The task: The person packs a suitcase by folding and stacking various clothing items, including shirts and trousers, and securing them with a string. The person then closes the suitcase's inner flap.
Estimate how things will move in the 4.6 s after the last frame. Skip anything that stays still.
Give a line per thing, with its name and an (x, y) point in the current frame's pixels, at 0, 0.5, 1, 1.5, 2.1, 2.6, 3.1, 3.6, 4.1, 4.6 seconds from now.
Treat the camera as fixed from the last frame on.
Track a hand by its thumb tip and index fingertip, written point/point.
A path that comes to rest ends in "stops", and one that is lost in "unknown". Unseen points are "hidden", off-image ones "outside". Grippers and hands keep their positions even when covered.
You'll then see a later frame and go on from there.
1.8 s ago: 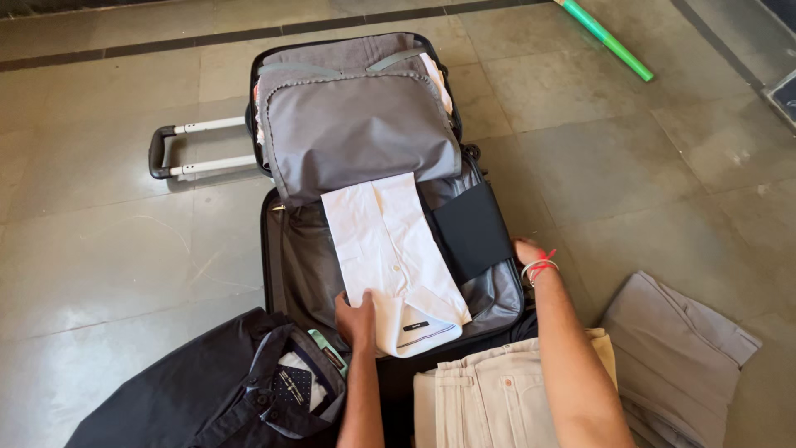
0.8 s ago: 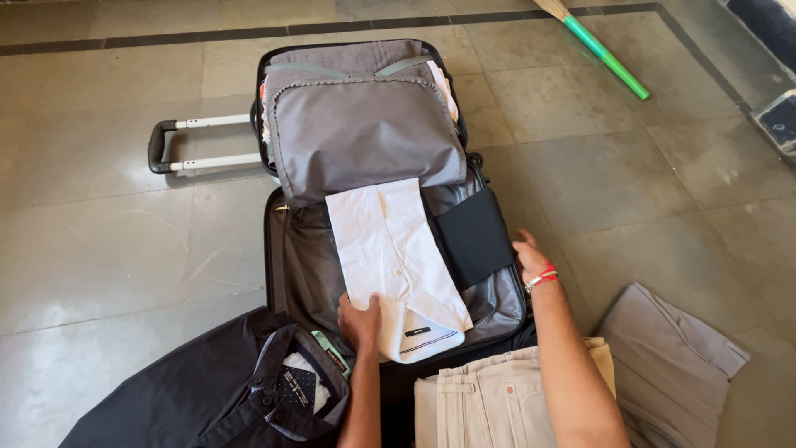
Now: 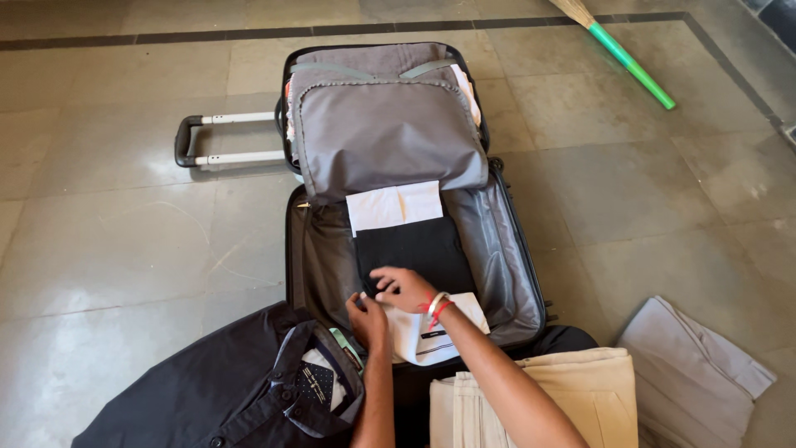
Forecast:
white collared shirt: (413, 274) (406, 269) (401, 256) (407, 270) (415, 273) (411, 275) (410, 272) (399, 266) stops
white string: hidden hidden outside hidden hidden hidden hidden hidden outside (758, 434)
left hand: (364, 294)/(357, 295) (368, 292)/(360, 298) (382, 287)/(366, 293) (378, 293)/(358, 296) (381, 297)/(362, 298) (381, 299)/(361, 300) (377, 295)/(355, 298) (360, 294)/(315, 290) (694, 402)/(696, 380) (755, 446)/(755, 424)
right hand: (380, 298)/(373, 274) (457, 287)/(452, 256) outside outside outside outside outside (644, 438)/(636, 432) (659, 440)/(673, 437) (767, 441)/(773, 440)

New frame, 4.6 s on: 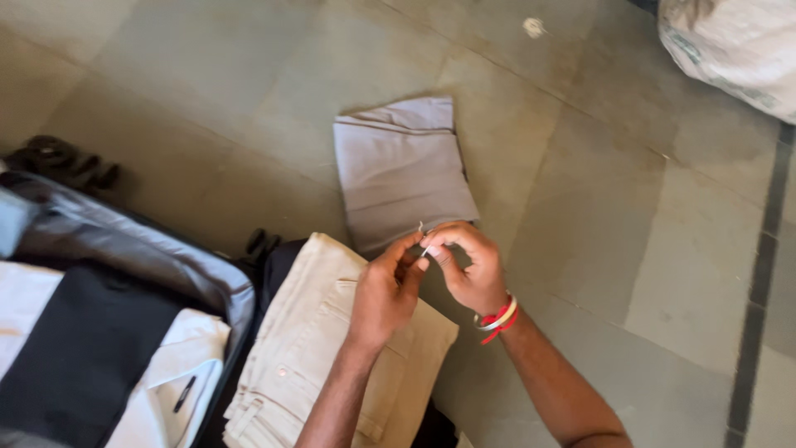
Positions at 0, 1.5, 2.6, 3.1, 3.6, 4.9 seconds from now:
white collared shirt: (106, 361) (106, 361) (106, 361) (102, 360) (138, 382) (88, 410)
black garment: (90, 352) (90, 352) (90, 352) (80, 354) (86, 366) outside
white string: (424, 246) (101, 355) (74, 316) (41, 323) outside outside
left hand: (426, 262)/(420, 238) (33, 446)/(36, 444) (33, 397)/(32, 409) outside (52, 380)/(2, 362) outside
right hand: (433, 244)/(433, 243) (146, 277)/(146, 280) (91, 225)/(89, 231) (61, 205)/(62, 207) outside (63, 241)/(86, 237)

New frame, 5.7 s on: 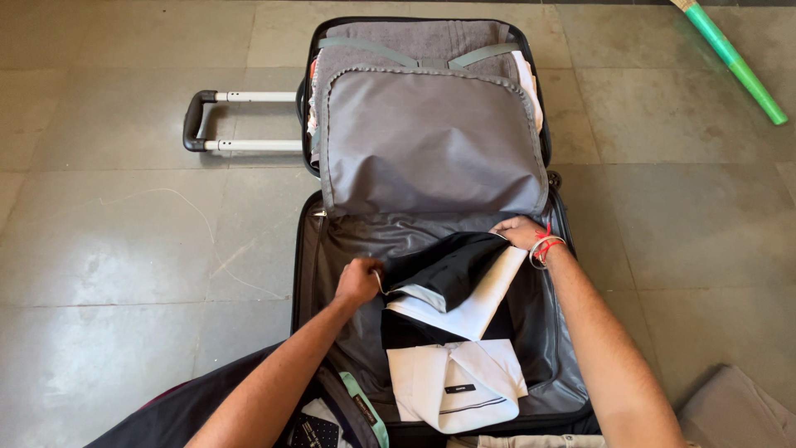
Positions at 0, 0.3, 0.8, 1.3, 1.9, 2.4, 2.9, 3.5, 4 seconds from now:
white collared shirt: (456, 333) (456, 328) (453, 330) (461, 335) (437, 312) (437, 309) (444, 318) (445, 304) (445, 304)
black garment: (442, 280) (435, 268) (433, 262) (433, 262) (441, 311) (440, 308) (446, 314) (444, 291) (444, 291)
white string: (495, 234) (499, 239) (491, 239) (491, 234) (491, 236) (492, 234) (484, 278) (496, 281) (506, 283)
left hand: (375, 273)/(386, 270) (375, 298)/(384, 296) (382, 303)/(378, 287) (526, 319)/(555, 281) (477, 284)/(499, 274) (485, 276)/(482, 276) (478, 285)/(482, 280) (358, 294)/(362, 261) (367, 275)/(370, 269)
right hand: (493, 237)/(490, 238) (492, 237)/(488, 235) (493, 243)/(492, 245) (504, 234)/(496, 224) (500, 228)/(494, 221) (506, 231)/(502, 226) (509, 271)/(508, 269) (516, 279)/(508, 277) (518, 286)/(505, 280)

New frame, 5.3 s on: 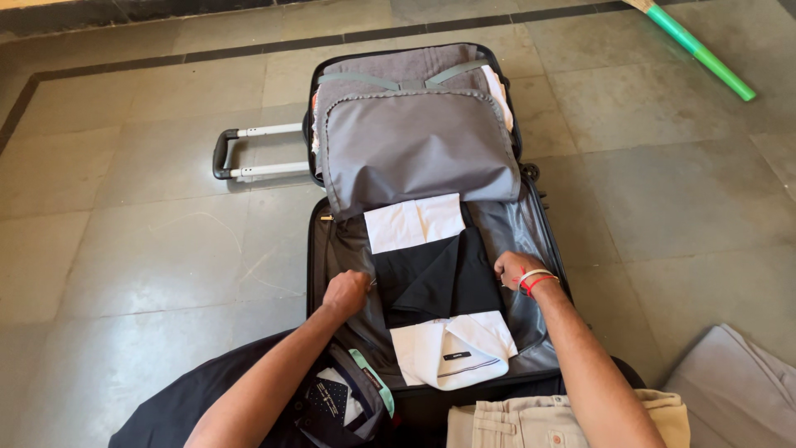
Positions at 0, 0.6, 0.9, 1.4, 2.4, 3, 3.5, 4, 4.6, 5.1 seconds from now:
white string: (372, 285) (366, 291) (369, 290) (366, 301) (383, 284) (393, 290) (402, 287) (394, 292) (452, 269) (449, 277)
left hand: (365, 290)/(363, 289) (352, 300)/(350, 297) (359, 296)/(354, 294) (359, 290)/(350, 289) (390, 267)/(393, 264) (437, 279)/(436, 277) (441, 270)/(448, 280) (444, 271)/(445, 284) (437, 265)/(440, 263) (449, 276)/(445, 274)
right hand: (510, 277)/(500, 278) (511, 272)/(499, 269) (483, 275)/(482, 257) (409, 252)/(412, 249) (491, 276)/(490, 259) (493, 272)/(496, 276) (456, 267)/(455, 273) (445, 302)/(449, 295) (462, 263)/(463, 262) (457, 274)/(457, 272)

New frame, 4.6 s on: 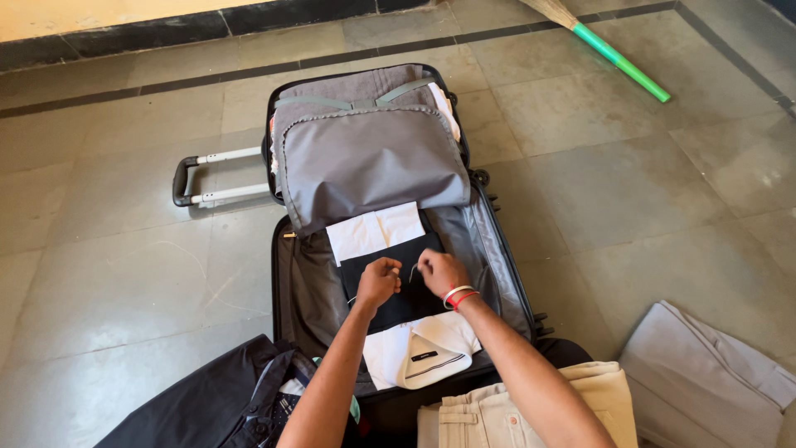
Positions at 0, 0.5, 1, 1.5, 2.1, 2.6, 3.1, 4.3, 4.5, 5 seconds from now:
left hand: (398, 269)/(400, 267) (410, 279)/(406, 278) (405, 275)/(407, 281) (405, 280)/(402, 281) (403, 280)/(401, 279) (404, 279)/(401, 280) (408, 285)/(407, 285) (401, 277)/(401, 277) stops
right hand: (420, 264)/(421, 264) (416, 276)/(416, 273) (407, 290)/(410, 286) (417, 282)/(420, 282) (418, 283)/(415, 279) (415, 280)/(416, 280) (415, 275)/(414, 273) (426, 276)/(428, 280) (431, 272)/(434, 275) (429, 264)/(429, 269)

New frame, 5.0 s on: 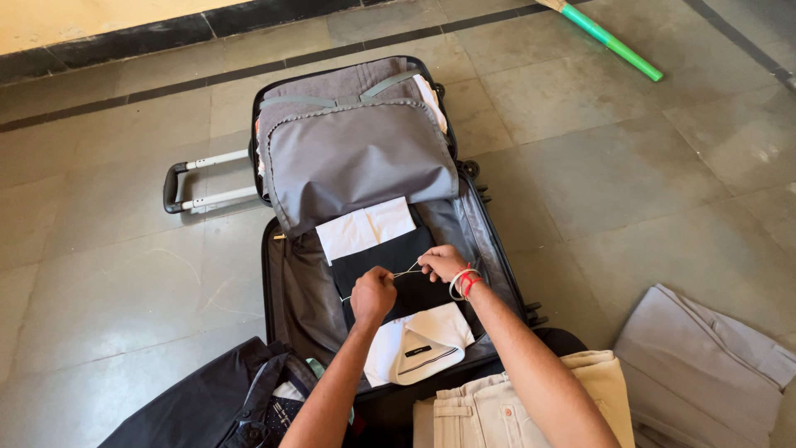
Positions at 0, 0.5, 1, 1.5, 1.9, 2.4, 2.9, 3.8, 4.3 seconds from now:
left hand: (389, 275)/(388, 277) (392, 282)/(390, 285) (393, 276)/(400, 275) (393, 280)/(398, 284) (420, 290)/(421, 288) (409, 279)/(408, 280) (408, 278)/(407, 280) (405, 281)/(401, 283) (399, 275)/(394, 268)
right hand: (422, 260)/(422, 265) (421, 252)/(418, 260) (419, 270)/(421, 276) (426, 263)/(430, 265) (427, 265)/(430, 265) (426, 271)/(430, 271) (431, 271)/(425, 256) (408, 274)/(405, 279) (416, 270)/(414, 276)

